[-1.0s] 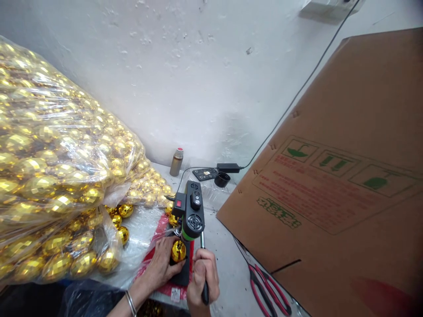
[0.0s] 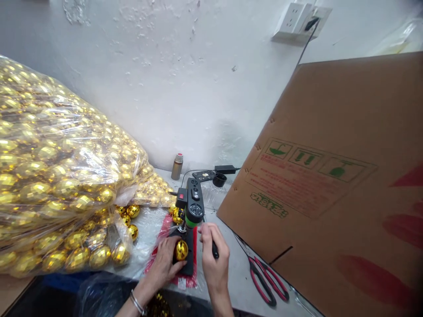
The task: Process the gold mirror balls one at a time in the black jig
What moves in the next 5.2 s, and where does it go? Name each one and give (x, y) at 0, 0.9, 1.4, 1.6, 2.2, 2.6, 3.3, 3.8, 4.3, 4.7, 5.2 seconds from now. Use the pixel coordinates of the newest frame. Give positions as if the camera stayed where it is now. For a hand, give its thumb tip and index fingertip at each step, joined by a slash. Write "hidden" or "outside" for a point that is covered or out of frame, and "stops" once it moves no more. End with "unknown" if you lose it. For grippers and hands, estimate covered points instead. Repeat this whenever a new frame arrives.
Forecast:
gold mirror ball: (132, 232) (147, 223) (170, 237) (174, 239) (181, 245) (182, 247) (183, 246) (183, 246) (182, 245) (168, 288) hidden
gold mirror ball: hidden hidden (145, 217) (145, 217) (145, 217) (145, 217) (145, 217) (145, 217) (145, 217) (145, 217) (161, 226)
black-handled metal jig lever: (214, 248) (208, 257) (209, 258) (209, 258) (210, 261) (208, 269) (207, 269) (207, 270) (200, 268) (207, 263) (207, 261)
left hand: (183, 265)/(182, 242) (152, 219)/(150, 219) (171, 233)/(170, 226) (177, 241)/(173, 228) (185, 254)/(183, 235) (185, 256)/(184, 236) (186, 255)/(184, 237) (185, 253)/(183, 237) (185, 252)/(182, 235) (164, 276)/(162, 248) (156, 222)/(152, 213)
right hand: (204, 230)/(197, 240) (201, 237)/(193, 244) (201, 237)/(194, 244) (201, 238)/(193, 244) (202, 240)/(195, 247) (204, 246)/(195, 254) (203, 245)/(195, 255) (202, 247)/(194, 255) (198, 249)/(191, 256) (202, 240)/(195, 250) (202, 240)/(195, 249)

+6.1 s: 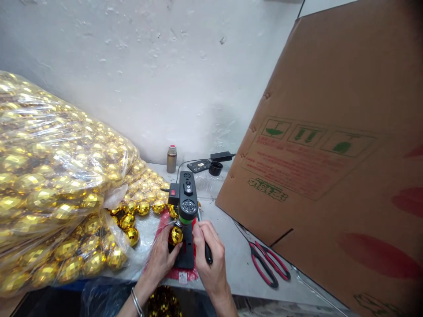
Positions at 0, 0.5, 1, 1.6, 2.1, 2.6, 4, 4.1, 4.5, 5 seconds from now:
gold mirror ball: (159, 207) (159, 207) (159, 207) (159, 207) (159, 207) (159, 207) (159, 207) (159, 207) (159, 204) (160, 230)
black-handled metal jig lever: (208, 252) (208, 255) (207, 258) (206, 266) (207, 267) (208, 267) (208, 256) (209, 257) (206, 256) (208, 254)
left hand: (177, 242)/(174, 225) (180, 246)/(178, 229) (185, 245)/(181, 229) (186, 249)/(183, 231) stops
right hand: (198, 229)/(191, 242) (199, 231)/(193, 242) (199, 234)/(192, 243) (201, 242)/(193, 252) (200, 243)/(193, 256) (200, 244)/(194, 256) (200, 231)/(193, 242) (199, 232)/(192, 242) (198, 234)/(190, 243) (198, 230)/(192, 243)

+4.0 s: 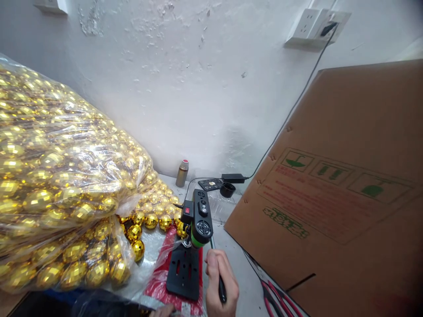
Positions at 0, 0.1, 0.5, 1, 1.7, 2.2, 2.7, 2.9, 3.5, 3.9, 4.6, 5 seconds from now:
gold mirror ball: (165, 223) (165, 223) (166, 217) (167, 247) (182, 262) (187, 263) (187, 263) (187, 263) (187, 262) (186, 264) hidden hidden
gold mirror ball: (137, 251) (137, 251) (137, 251) (137, 251) (137, 251) (137, 251) (137, 251) (137, 251) (137, 251) (137, 251) (135, 249) (152, 242)
black-handled metal jig lever: (221, 289) (221, 290) (218, 289) (222, 286) (222, 284) (224, 289) (217, 299) (216, 299) (216, 300) (205, 297) (219, 288) (221, 286)
right hand: (214, 258)/(204, 269) (212, 258)/(203, 268) (211, 260)/(201, 270) (212, 256)/(204, 269) (213, 255)/(205, 268) (213, 258)/(204, 268) (212, 268)/(202, 279) (211, 268)/(201, 279) (211, 269)/(201, 280) (205, 276)/(196, 281) (211, 260)/(202, 268) (211, 258)/(202, 267)

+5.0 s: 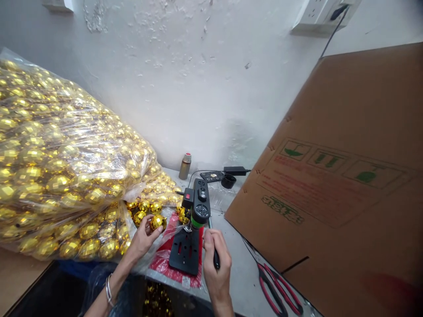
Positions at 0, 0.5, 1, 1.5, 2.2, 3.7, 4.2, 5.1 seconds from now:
gold mirror ball: (156, 224) (180, 246) (184, 243) (189, 243) (189, 242) (178, 269) hidden hidden
gold mirror ball: (139, 217) (139, 217) (139, 217) (139, 217) (139, 217) (139, 217) (151, 217) (185, 244)
black-handled metal jig lever: (216, 258) (217, 253) (217, 256) (218, 259) (214, 271) (216, 260) (213, 261) (218, 253)
left hand: (161, 227)/(156, 219) (183, 253)/(181, 232) (184, 253)/(188, 233) (192, 255)/(190, 236) (193, 256)/(192, 238) (180, 279)/(175, 245) (150, 223)/(153, 210) (185, 253)/(189, 237)
right hand: (208, 235)/(201, 243) (209, 231)/(202, 242) (209, 234)/(201, 243) (210, 236)/(202, 244) (208, 247)/(200, 255) (209, 235)/(201, 242) (207, 240)/(200, 248) (210, 230)/(202, 240)

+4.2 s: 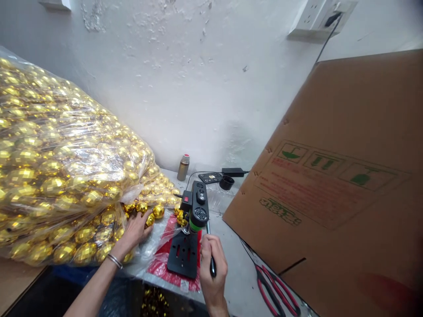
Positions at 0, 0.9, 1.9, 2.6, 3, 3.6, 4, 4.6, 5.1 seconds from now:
gold mirror ball: (149, 219) (184, 247) (186, 247) (187, 247) (186, 246) (186, 246) (183, 270) hidden hidden
gold mirror ball: (159, 211) (159, 211) (159, 211) (159, 211) (159, 211) (159, 211) (159, 211) (173, 219) (188, 233)
black-handled metal jig lever: (212, 265) (218, 257) (212, 272) (212, 274) (211, 274) (202, 272) (217, 260) (220, 255) (220, 256)
left hand: (148, 226)/(151, 212) (184, 256)/(188, 239) (190, 256)/(188, 242) (190, 256)/(189, 242) (192, 255)/(188, 241) (190, 253)/(188, 241) (182, 274)/(179, 244) (173, 224)/(169, 217) (183, 247)/(179, 233)
right hand: (206, 243)/(199, 251) (209, 233)/(201, 244) (208, 248)/(199, 258) (208, 249)/(199, 259) (207, 249)/(199, 259) (203, 255)/(195, 261) (209, 235)/(201, 244) (211, 231)/(204, 245) (211, 231)/(204, 246)

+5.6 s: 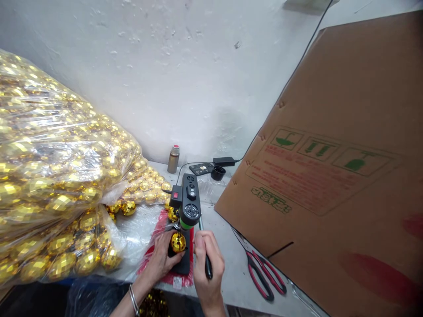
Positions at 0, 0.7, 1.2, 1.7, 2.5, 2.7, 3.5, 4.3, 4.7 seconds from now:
gold mirror ball: (177, 242) (178, 242) (179, 243) (178, 242) (168, 287) hidden hidden hidden hidden
gold mirror ball: (128, 208) (128, 208) (128, 208) (128, 208) (128, 208) (127, 204) (170, 237) (177, 243) (178, 243)
black-handled metal jig lever: (208, 266) (203, 272) (203, 271) (202, 270) (206, 265) (204, 266) (212, 251) (203, 272) (204, 273)
left hand: (180, 251)/(178, 233) (181, 252)/(179, 234) (182, 251)/(179, 234) (181, 251)/(179, 232) (166, 259)/(158, 231) (139, 208)/(134, 203) (174, 240)/(171, 226) (182, 251)/(179, 232) (182, 252)/(178, 233)
right hand: (200, 240)/(191, 250) (198, 248)/(190, 257) (199, 248)/(190, 257) (199, 249)/(189, 257) (199, 239)/(190, 247) (197, 242)/(189, 249) (201, 225)/(197, 243) (200, 247)/(190, 256) (199, 248)/(189, 257)

